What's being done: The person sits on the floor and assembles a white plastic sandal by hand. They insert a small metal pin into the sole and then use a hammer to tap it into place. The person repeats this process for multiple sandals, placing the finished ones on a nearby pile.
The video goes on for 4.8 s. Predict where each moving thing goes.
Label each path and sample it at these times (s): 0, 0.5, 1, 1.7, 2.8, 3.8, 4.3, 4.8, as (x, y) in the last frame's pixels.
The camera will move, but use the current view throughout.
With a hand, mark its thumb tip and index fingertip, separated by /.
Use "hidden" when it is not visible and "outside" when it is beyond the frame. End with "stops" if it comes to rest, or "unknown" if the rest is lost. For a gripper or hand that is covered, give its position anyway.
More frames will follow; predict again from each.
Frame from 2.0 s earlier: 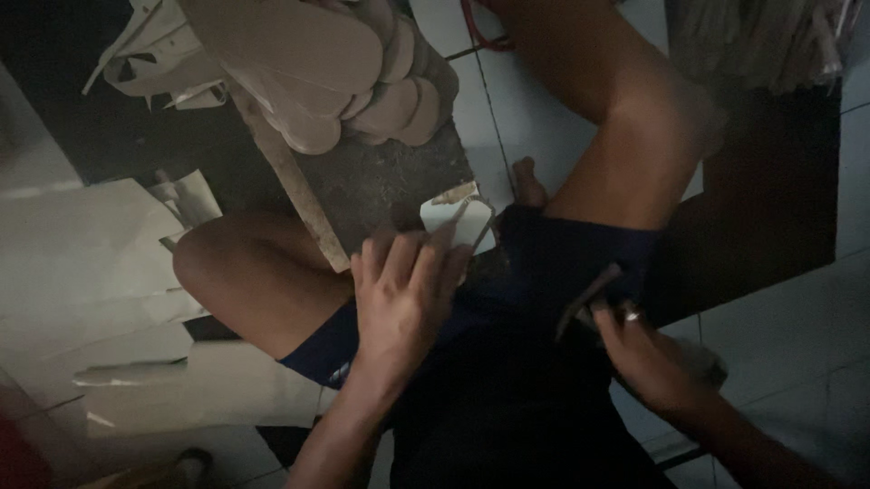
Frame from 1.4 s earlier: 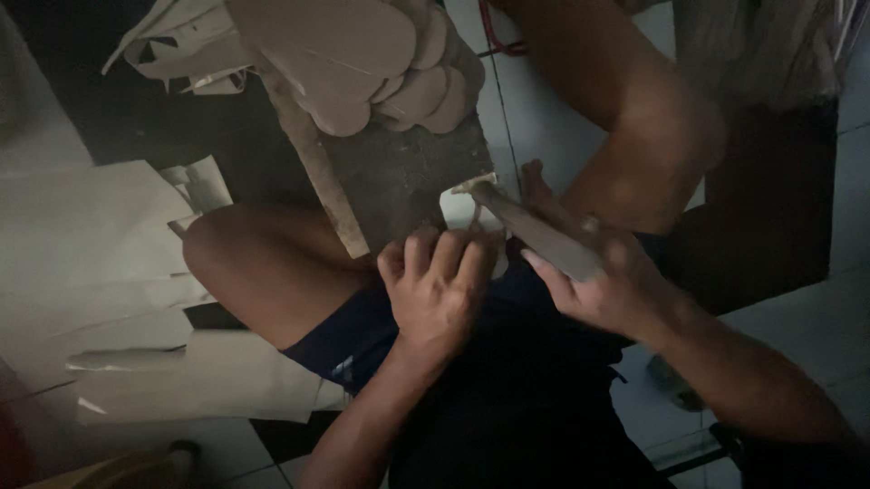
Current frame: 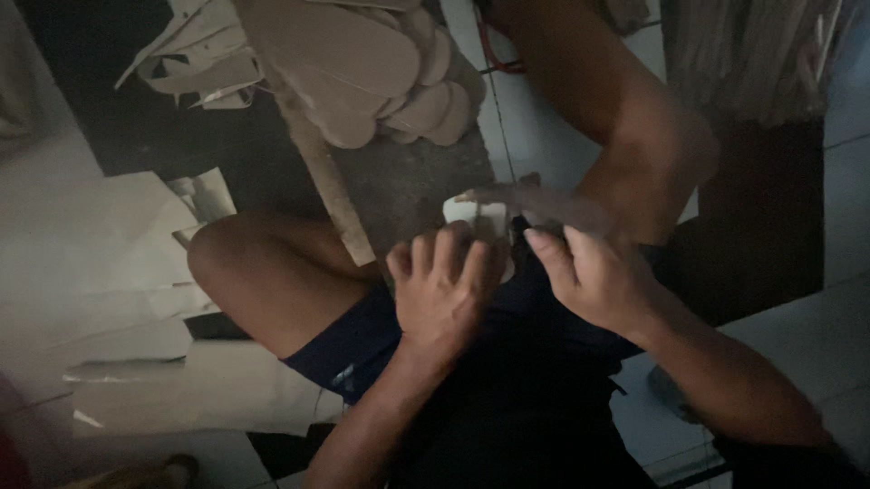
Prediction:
hammer: (557, 213) (560, 223) (562, 239) hidden (615, 340) stops
white insole with tan folded edge: (495, 242) (498, 241) (495, 241) (506, 227) (493, 242) (495, 244) (507, 243) (507, 242)
left hand: (480, 256)/(477, 234) (484, 259)/(478, 236) (486, 245)/(474, 221) (495, 232)/(485, 198) (484, 232)/(476, 214) (484, 233)/(471, 214) (484, 230)/(472, 205) (485, 228)/(473, 213)
right hand: (537, 241)/(536, 222) (541, 243)/(540, 215) (538, 255)/(543, 245) (573, 279)/(574, 245) (504, 227)/(507, 222) stops

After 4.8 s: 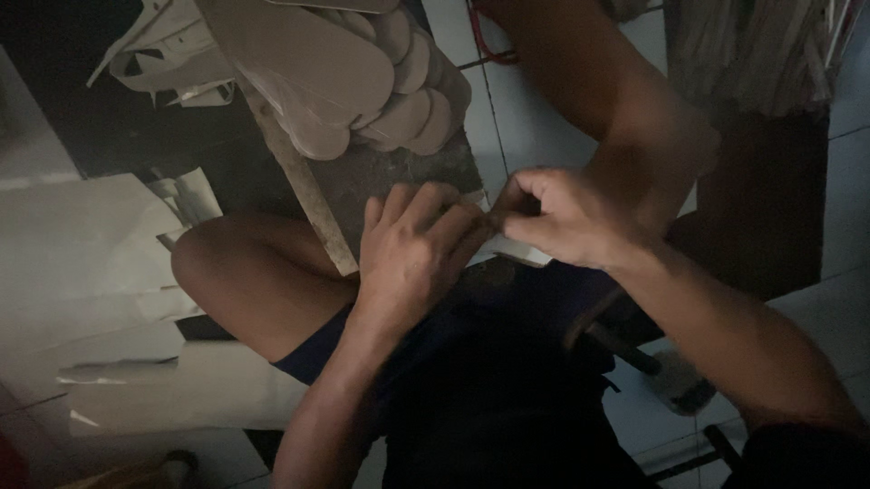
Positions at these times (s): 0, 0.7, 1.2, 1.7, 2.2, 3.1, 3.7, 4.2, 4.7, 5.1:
white insole with tan folded edge: (506, 244) (507, 245) (506, 255) (502, 259) (498, 264) (489, 266) (481, 269) (476, 269) stops
right hand: (504, 224)/(503, 224) (500, 221)/(500, 222) (504, 226)/(503, 222) (503, 229)/(502, 222) (507, 231)/(501, 222) (492, 223)/(495, 224) (487, 226)/(496, 228) (492, 226)/(496, 226) (493, 228)/(500, 231) (499, 235)/(501, 231)

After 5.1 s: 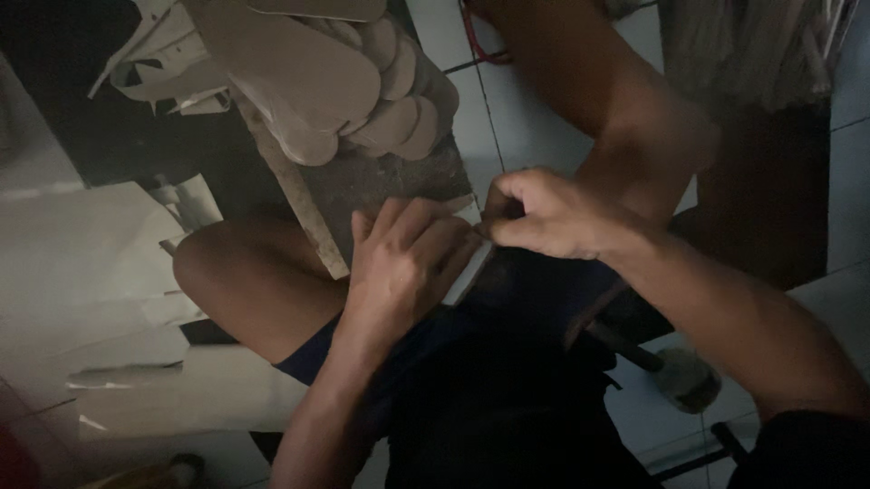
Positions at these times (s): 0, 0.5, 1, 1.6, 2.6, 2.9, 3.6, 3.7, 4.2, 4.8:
hammer: (616, 342) (616, 342) (616, 342) (616, 342) (595, 321) (615, 320) (531, 257) (517, 256) (525, 249) (543, 221)
white insole with tan folded edge: (468, 269) (468, 267) (475, 259) (478, 255) (472, 244) (482, 240) (476, 250) (479, 253) (482, 251) (493, 239)
left hand: (471, 244)/(460, 231) (463, 246)/(464, 232) (457, 248)/(470, 233) (463, 253)/(467, 238) (471, 257)/(454, 249) (470, 256)/(476, 233) (469, 258)/(459, 258) (466, 263)/(460, 256) (463, 266)/(456, 254) (476, 271)/(484, 241)
right hand: (496, 233)/(498, 228) (499, 235)/(500, 230) (489, 234)/(495, 229) (492, 234)/(499, 229) (598, 342)/(609, 314) (609, 334)/(619, 313) (513, 264)/(510, 216) (512, 266)/(510, 221) (520, 270)/(512, 233) (530, 246)/(530, 197)

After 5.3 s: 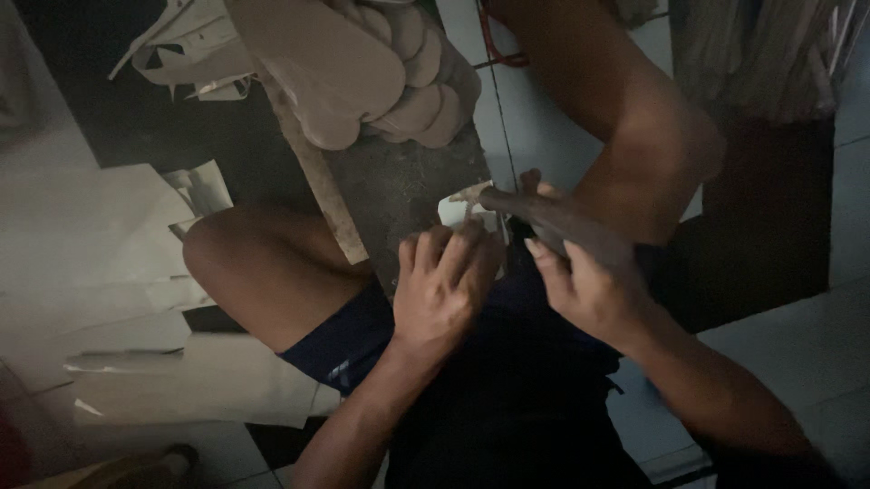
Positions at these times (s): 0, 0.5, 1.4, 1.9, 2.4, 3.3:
hammer: (557, 225) (585, 293) (609, 322) (609, 322) (609, 322) hidden
white insole with tan folded edge: (492, 236) (482, 240) (753, 159) hidden hidden hidden
tan insole: outside outside outside hidden hidden (338, 5)
left hand: (475, 268)/(485, 239) (517, 281)/(474, 244) (672, 427)/(706, 402) (609, 443)/(629, 434) (554, 454)/(560, 452) (438, 264)/(451, 222)
right hand: (535, 247)/(541, 202) (591, 318)/(583, 265) (775, 179)/(784, 176) (637, 214)/(645, 191) (407, 28)/(420, 15) (381, 37)/outside

